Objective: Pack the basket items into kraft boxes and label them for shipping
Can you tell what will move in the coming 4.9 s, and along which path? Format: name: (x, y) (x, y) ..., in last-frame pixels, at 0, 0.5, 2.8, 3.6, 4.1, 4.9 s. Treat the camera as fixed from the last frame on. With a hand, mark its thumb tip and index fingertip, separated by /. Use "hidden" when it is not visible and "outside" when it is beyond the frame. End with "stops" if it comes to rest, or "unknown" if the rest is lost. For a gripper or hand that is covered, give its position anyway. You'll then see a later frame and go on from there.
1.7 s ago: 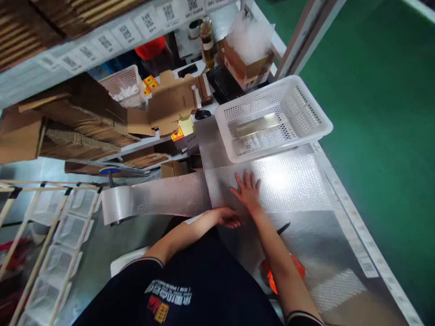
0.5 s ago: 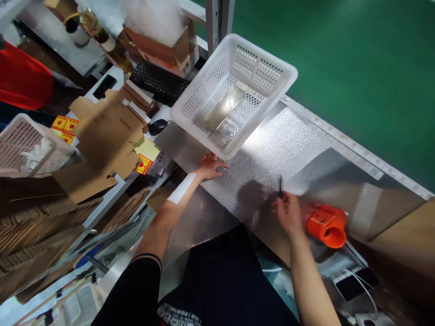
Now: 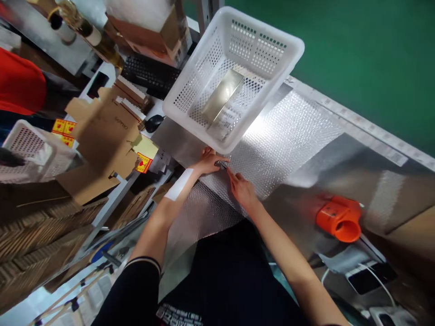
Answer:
bubble wrap sheet: (282, 140) (283, 141) (233, 221) (284, 176) (287, 178) (287, 178)
black utility knife: (227, 169) (235, 174) outside (369, 158) (359, 200) (340, 275)
shiny gold rectangular box: (223, 96) (223, 96) (223, 96) (223, 96) (228, 88) (331, 127)
left hand: (219, 167)/(227, 162) (220, 168)/(227, 162) (206, 218)/(213, 184) (253, 169)/(253, 170) (229, 104)/(218, 88) (313, 128)/(328, 118)
right hand: (232, 179)/(227, 168) (239, 184)/(233, 173) (264, 320)/(257, 302) (334, 155)/(325, 160) unknown

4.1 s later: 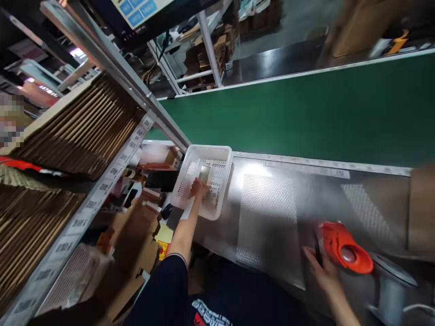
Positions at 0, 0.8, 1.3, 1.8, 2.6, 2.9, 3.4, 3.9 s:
black utility knife: (297, 225) (322, 303) (332, 310) (317, 290) (291, 211) (285, 194) (281, 190) (280, 193)
shiny gold rectangular box: (203, 177) (270, 178) stops
left hand: (207, 185)/(198, 179) (260, 182)/(265, 173) (256, 183)/(261, 172) (256, 183)/(261, 171) (265, 186)/(271, 167) (275, 186)/(290, 178) (273, 187)/(285, 184) (272, 187)/(285, 184)

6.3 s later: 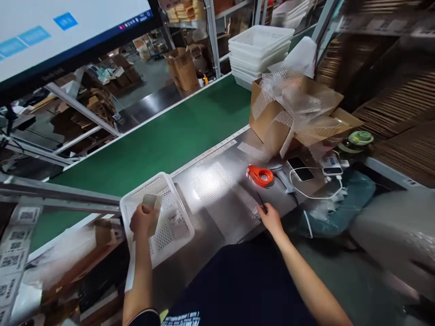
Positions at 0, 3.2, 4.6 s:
bubble wrap sheet: (221, 197) hidden (218, 211)
black utility knife: (262, 204) (206, 198) (238, 187)
shiny gold rectangular box: (151, 213) (166, 219) (149, 223)
right hand: (258, 207)/(260, 209) (212, 198)/(211, 201) (160, 212)/(155, 209)

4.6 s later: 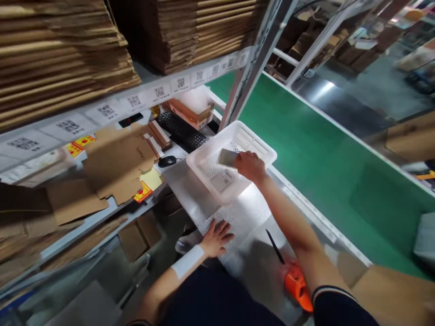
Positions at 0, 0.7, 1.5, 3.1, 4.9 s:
shiny gold rectangular box: (231, 159) (259, 209) (254, 206) (256, 209) (238, 221)
left hand: (228, 253)/(234, 236) (223, 261)/(232, 244) (224, 262)/(231, 245) (239, 246)/(246, 229) (237, 222)/(230, 220)
right hand: (241, 166)/(241, 159) (263, 212)/(265, 210) (254, 212)/(260, 208) (274, 204)/(271, 203) (242, 235)/(247, 223)

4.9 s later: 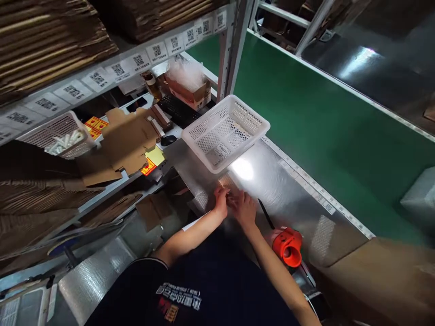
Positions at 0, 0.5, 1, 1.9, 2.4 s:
bubble wrap sheet: (230, 188) (226, 186) (242, 186) (243, 191) (242, 183)
shiny gold rectangular box: (230, 188) (228, 185) (245, 185) (245, 190) (243, 183)
right hand: (234, 201)/(240, 192) (232, 202)/(234, 194) (247, 200)/(250, 193) (236, 204)/(235, 196) (245, 192)/(252, 178)

